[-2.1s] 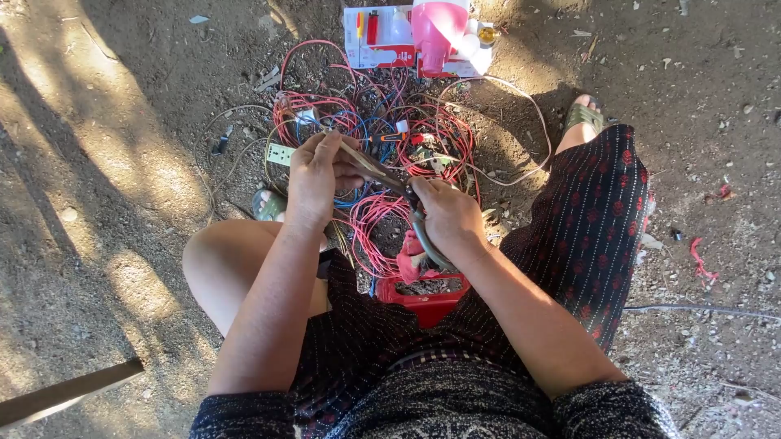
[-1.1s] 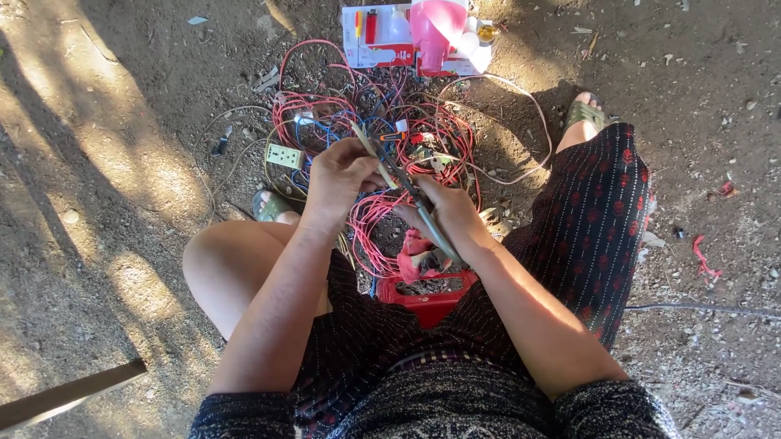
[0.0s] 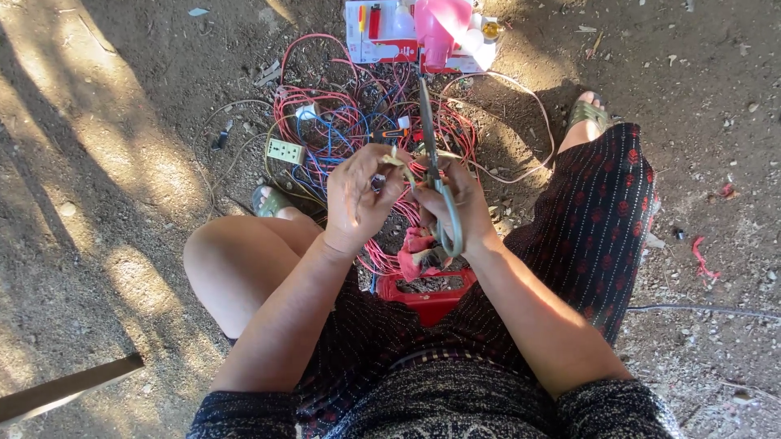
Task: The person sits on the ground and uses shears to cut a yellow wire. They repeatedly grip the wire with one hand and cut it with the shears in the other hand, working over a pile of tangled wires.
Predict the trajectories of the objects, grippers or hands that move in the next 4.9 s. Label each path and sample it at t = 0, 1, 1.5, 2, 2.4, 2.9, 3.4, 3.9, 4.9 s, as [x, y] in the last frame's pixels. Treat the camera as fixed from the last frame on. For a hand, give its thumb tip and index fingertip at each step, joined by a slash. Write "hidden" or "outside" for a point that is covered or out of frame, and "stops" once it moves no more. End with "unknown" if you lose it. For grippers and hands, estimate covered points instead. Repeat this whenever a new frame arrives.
large shears with grey-green handles: [434, 171] [477, 148] [490, 145] [450, 166] [447, 171] [419, 191] [417, 197] [423, 207] [419, 195]
short yellow wire: [400, 166] [447, 147] [459, 165] [439, 176] [416, 152] [388, 131] [378, 138] [372, 142] [385, 145]
left hand: [401, 163]/[404, 154] [414, 181]/[425, 171] [430, 198]/[445, 195] [437, 209]/[445, 215] [406, 179]/[418, 192] [372, 157]/[388, 173] [373, 160]/[380, 183] [370, 162]/[372, 182] [370, 160]/[373, 179]
right hand: [418, 197]/[422, 163] [455, 164]/[468, 130] [463, 159]/[475, 129] [445, 173]/[436, 164] [426, 175]/[439, 138] [392, 226]/[416, 148] [399, 208]/[409, 158] [404, 217]/[402, 176] [397, 208]/[414, 150]

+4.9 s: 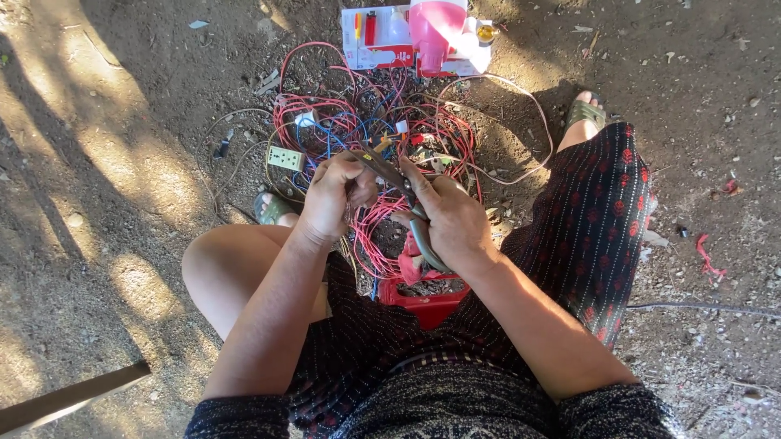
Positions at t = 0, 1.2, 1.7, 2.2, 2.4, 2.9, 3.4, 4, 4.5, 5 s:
short yellow wire: [376, 150] [366, 155] [368, 155] [359, 133] [359, 135] [356, 131] [352, 135] [360, 134] [367, 140] [376, 138]
left hand: [361, 165]/[365, 184] [359, 168]/[360, 189] [360, 169]/[356, 190] [366, 168]/[376, 181] [368, 170]/[377, 184] [373, 170]/[377, 183] [368, 170]/[369, 187] [379, 168]/[383, 186] [385, 171]/[388, 191] [377, 161]/[387, 180]
right hand: [390, 212]/[405, 153] [406, 210]/[392, 191] [415, 200]/[383, 193] [384, 243]/[410, 160] [387, 225]/[406, 170] [393, 213]/[408, 177] [405, 212]/[396, 201] [384, 239]/[404, 183] [398, 201]/[421, 201] [408, 195]/[414, 193]

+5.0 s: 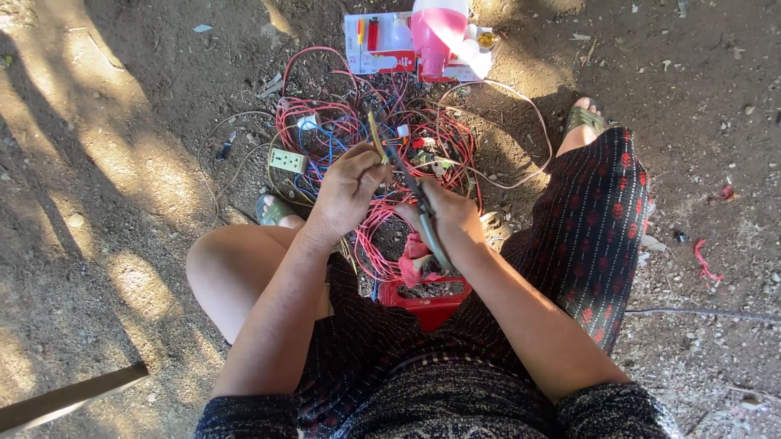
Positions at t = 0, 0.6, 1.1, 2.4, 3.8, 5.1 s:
large shears with grey-green handles: [422, 200] [479, 146] [473, 150] [467, 150] [400, 188] [410, 202]
short yellow wire: [377, 139] [438, 171] [431, 172] [437, 166] [365, 112] [357, 136]
left hand: [379, 162]/[388, 180] [403, 202]/[412, 216] [413, 209]/[427, 213] [400, 181]/[409, 184] [344, 154]/[351, 154] [359, 158]/[363, 169]
right hand: [408, 195]/[414, 193] [450, 168]/[445, 139] [437, 169]/[442, 148] [437, 174]/[435, 151] [390, 212]/[397, 164] [397, 194]/[412, 190]

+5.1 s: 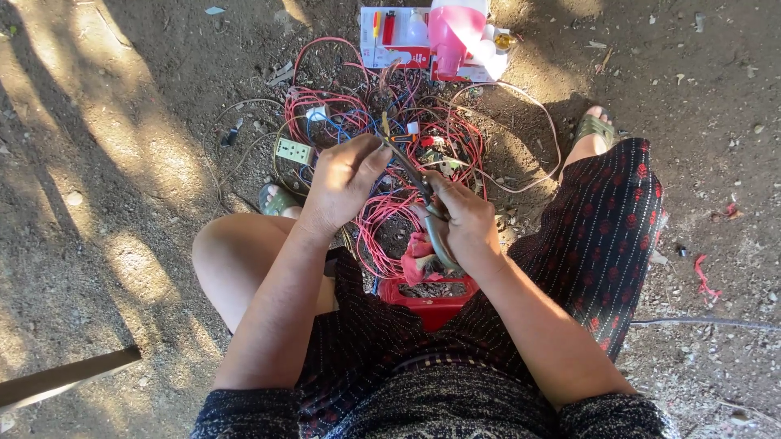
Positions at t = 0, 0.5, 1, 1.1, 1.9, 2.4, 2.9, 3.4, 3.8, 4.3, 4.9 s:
large shears with grey-green handles: [430, 198] [425, 200] [434, 187] [433, 187] [434, 200] [434, 195] [431, 196] [428, 201] [460, 170] [525, 142] [529, 146]
short yellow wire: [386, 127] [396, 102] [395, 120] [390, 122] [383, 143] [395, 142] [385, 153] [384, 157] [402, 140] [457, 157] [462, 174]
left hand: [388, 149]/[388, 161] [379, 146]/[391, 161] [388, 157]/[388, 161] [385, 155]/[386, 161] [387, 155]/[391, 159] [381, 149]/[385, 163] [379, 158]/[379, 181] [371, 163]/[382, 180] [382, 154]/[402, 165] [423, 183]/[427, 209] [424, 192]/[433, 189]
right hand: [417, 189]/[432, 186] [419, 221]/[416, 192] [418, 220]/[432, 158] [420, 221]/[431, 161] [418, 214]/[416, 185] [404, 228]/[422, 169] [416, 222]/[421, 161] [405, 209]/[418, 193] [438, 192]/[439, 163] [490, 170]/[499, 128] [494, 161]/[506, 134]

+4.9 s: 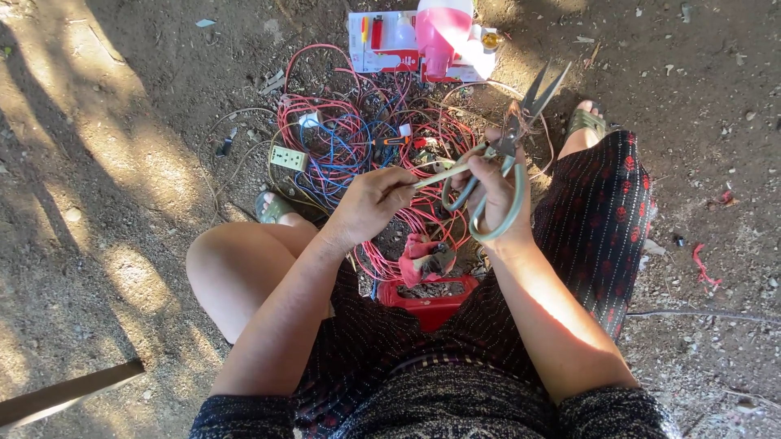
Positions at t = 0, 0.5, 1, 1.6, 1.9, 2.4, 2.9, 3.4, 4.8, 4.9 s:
large shears with grey-green handles: [508, 143] [508, 142] [431, 185] [423, 192] [415, 193] [410, 197] [414, 198] [419, 193] [407, 195] [408, 195]
short yellow wire: [444, 173] [446, 170] [409, 127] [371, 114] [360, 120] [363, 123] [370, 123] [366, 110] [350, 150] [349, 150]
left hand: [408, 192]/[416, 190] [410, 186]/[417, 179] [386, 168]/[400, 168] [371, 159]/[390, 166] [369, 159]/[384, 168] [369, 160]/[383, 177] [378, 160]/[389, 179] [373, 153]/[390, 164] [330, 124]/[347, 130] [326, 127]/[345, 132]
right hand: [473, 159]/[485, 132] [472, 155]/[485, 128] [407, 210]/[433, 149] [427, 174]/[412, 155] [389, 238]/[411, 154] [382, 248]/[409, 155] [394, 211]/[417, 158] [389, 244]/[410, 155] [393, 214]/[403, 174] [394, 212]/[403, 175]

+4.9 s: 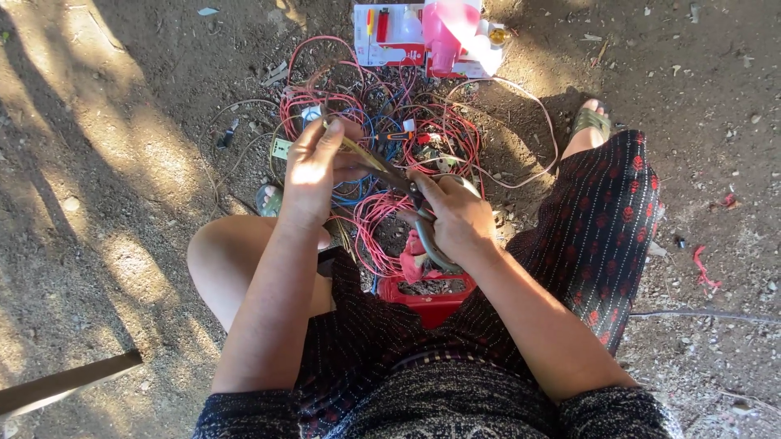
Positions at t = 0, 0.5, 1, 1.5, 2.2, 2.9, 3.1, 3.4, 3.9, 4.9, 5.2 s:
large shears with grey-green handles: [415, 193] [415, 192] [420, 194] [424, 191] [438, 170] [425, 187] [428, 187] [430, 183] [432, 189] [424, 183] [423, 186]
short yellow wire: [356, 146] [360, 148] [360, 140] [374, 144] [382, 118] [406, 121] [409, 123] [395, 114] [394, 112] [366, 108] [362, 114]
left hand: [334, 122]/[353, 128] [324, 121]/[350, 123] [389, 173]/[392, 145] [401, 178]/[401, 166] [389, 161]/[396, 155] [375, 155]/[396, 155] [378, 159]/[396, 160] [367, 153]/[389, 154] [365, 152]/[388, 155] [367, 157]/[386, 154] [368, 155]/[379, 153]
right hand: [400, 210]/[410, 173] [404, 209]/[411, 176] [405, 205]/[412, 173] [395, 244]/[416, 160] [411, 204]/[436, 151] [403, 215]/[415, 167] [404, 210]/[421, 159] [402, 215]/[430, 150] [394, 210]/[430, 154] [410, 198]/[416, 151] [412, 199]/[419, 158]

